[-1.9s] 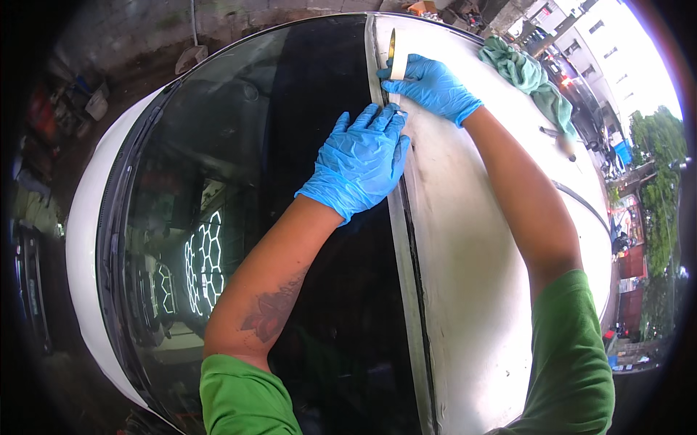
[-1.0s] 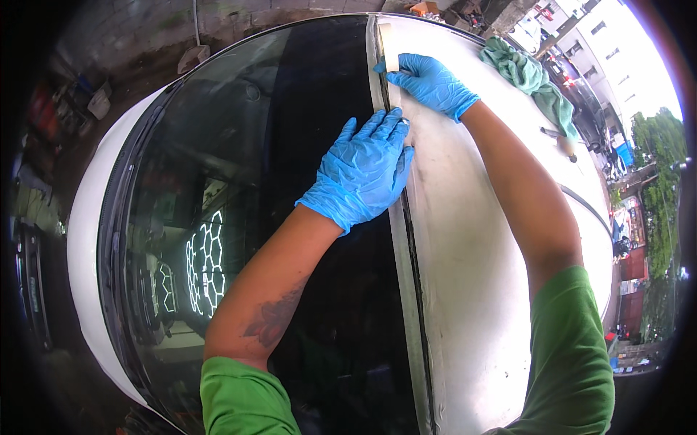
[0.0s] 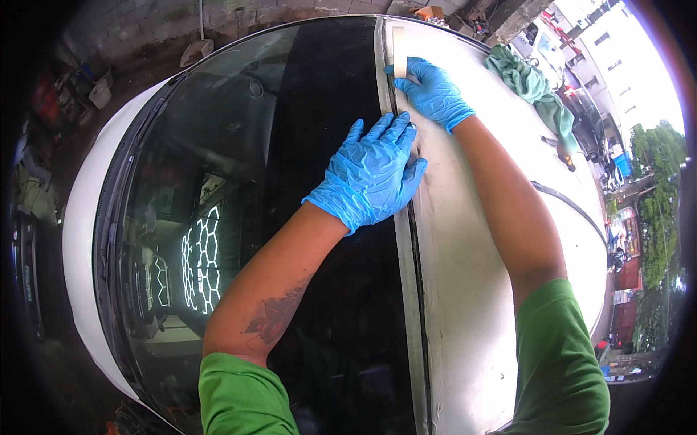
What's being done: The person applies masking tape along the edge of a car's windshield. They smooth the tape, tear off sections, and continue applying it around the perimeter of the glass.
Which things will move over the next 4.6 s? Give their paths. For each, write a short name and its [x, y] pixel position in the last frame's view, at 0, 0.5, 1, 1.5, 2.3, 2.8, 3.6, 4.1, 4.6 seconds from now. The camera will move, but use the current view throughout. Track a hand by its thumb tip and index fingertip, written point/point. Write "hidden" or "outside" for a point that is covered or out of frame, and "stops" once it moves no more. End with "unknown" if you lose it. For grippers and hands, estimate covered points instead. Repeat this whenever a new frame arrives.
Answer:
left hand: [416, 164]/[405, 126] [415, 163]/[407, 125] [410, 157]/[404, 125] [412, 160]/[407, 125] [400, 139]/[395, 107] [403, 129]/[396, 98] [414, 129]/[401, 98] [421, 132]/[406, 101] [423, 134]/[404, 102]
right hand: [395, 80]/[390, 68] [396, 83]/[395, 68] [392, 83]/[395, 68] [393, 83]/[395, 68] [380, 83]/[386, 76] [382, 79]/[389, 72] [394, 69]/[388, 60] [388, 71]/[386, 57] [388, 72]/[388, 57]

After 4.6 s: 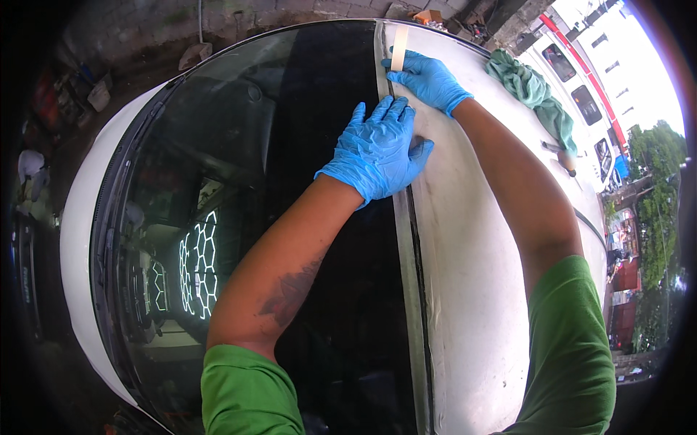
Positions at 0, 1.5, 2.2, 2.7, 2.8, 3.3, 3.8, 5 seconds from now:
roll of masking tape: [400, 49] [394, 46] [392, 43] [398, 41] [395, 41] [398, 44] [395, 45] [366, 73]
left hand: [424, 144]/[405, 111] [420, 125]/[395, 89] [406, 118]/[393, 93] [410, 119]/[398, 95] [409, 121]/[397, 95] [409, 123]/[399, 95] [414, 143]/[402, 107] [382, 150]/[382, 120]
right hand: [388, 79]/[388, 63] [388, 76]/[390, 59] [381, 66]/[389, 53] [389, 67]/[392, 58] [390, 68]/[393, 59] [387, 72]/[392, 61] [382, 70]/[394, 62] [374, 86]/[380, 52]

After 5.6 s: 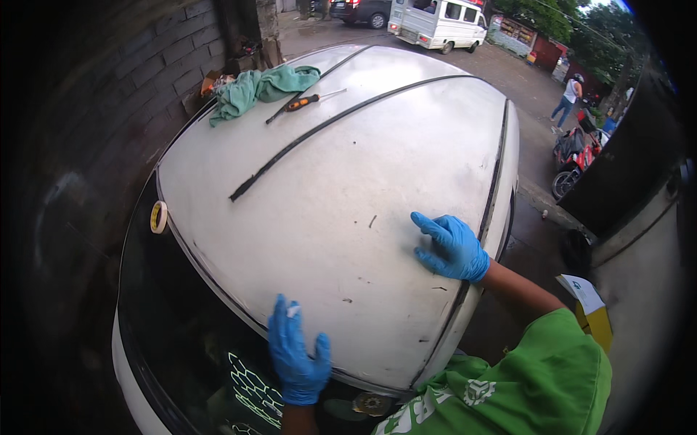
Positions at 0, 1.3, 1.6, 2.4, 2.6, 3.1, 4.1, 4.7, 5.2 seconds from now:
white driver's car door: hidden outside outside outside [505, 405] [363, 348] [363, 348] [363, 348] hidden
left hand: [320, 331]/[289, 303] outside unknown
right hand: [419, 253]/[411, 217] [441, 351]/[436, 356] [510, 349]/[496, 351] [537, 303]/[527, 304] [547, 308]/[536, 312] [544, 350]/[541, 351] outside outside outside

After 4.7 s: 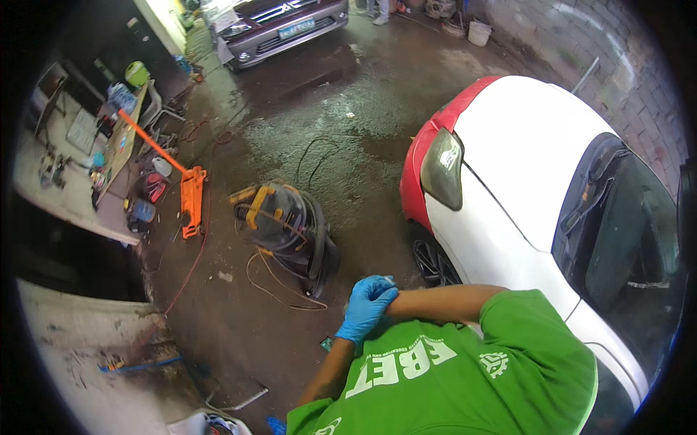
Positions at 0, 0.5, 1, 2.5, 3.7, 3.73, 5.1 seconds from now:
white front passenger car door: hidden hidden hidden [637, 243] [637, 243] [637, 243] [658, 261]
left hand: [391, 290]/[390, 282] [383, 121]/[385, 113] [417, 48]/[423, 48] [568, 79]/[568, 83] [640, 188]/[639, 194] [642, 191]/[640, 197] [650, 290]/[647, 292]
right hand: [380, 292]/[379, 287] [366, 159]/[365, 159] [400, 82]/[400, 83] [563, 90]/[566, 95] [630, 196]/[627, 200] [631, 202]/[628, 206] unknown

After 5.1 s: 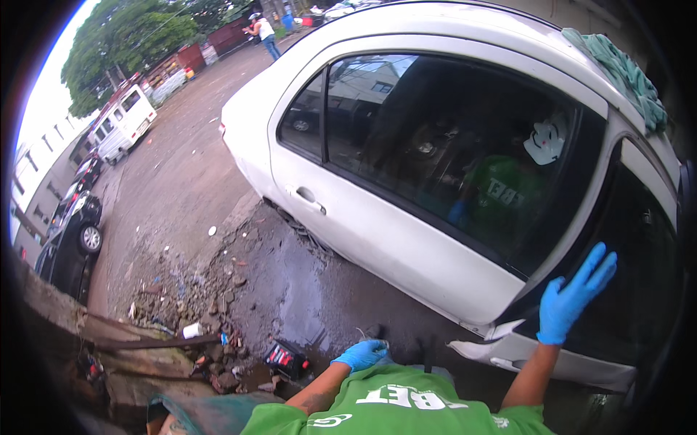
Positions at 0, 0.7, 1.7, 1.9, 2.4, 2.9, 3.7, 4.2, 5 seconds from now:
roll of masking tape: [677, 180] [677, 180] [677, 180] [677, 180] [677, 180] [677, 180] [674, 180] [671, 182] [659, 175]
white front passenger car door: [599, 315] [552, 434] outside outside [583, 433] hidden hidden hidden hidden
left hand: [387, 351]/[386, 345] [402, 336]/[403, 334] [632, 204]/[641, 187] [659, 197]/[665, 182] [658, 184]/[653, 174] [646, 188]/[641, 182] [643, 180]/[639, 191] [670, 209]/[671, 187] [665, 185]/[666, 178]

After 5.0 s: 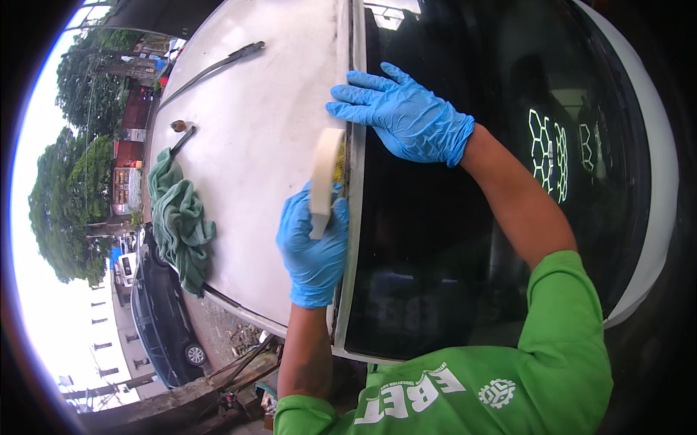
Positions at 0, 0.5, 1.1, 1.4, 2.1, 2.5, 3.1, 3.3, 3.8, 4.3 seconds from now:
roll of masking tape: [328, 174] [313, 179] [326, 186] [323, 196] [321, 202] [321, 203] [331, 197] [323, 197] [325, 201] [319, 199]
left hand: [342, 202]/[331, 190] [330, 215]/[323, 202] [340, 221]/[326, 209] [339, 233]/[330, 220] [334, 237]/[327, 225] [333, 238]/[327, 228] [346, 216]/[327, 190] [334, 218]/[329, 174] [338, 217]/[336, 187] [335, 214]/[334, 191]
right hand: [378, 115]/[339, 103] [386, 122]/[338, 114] [386, 129]/[325, 99] [400, 137]/[334, 81] [385, 139]/[320, 94] [386, 140]/[317, 103] [395, 136]/[328, 104] [395, 138]/[327, 103] [399, 149]/[326, 113] [396, 159]/[321, 116]

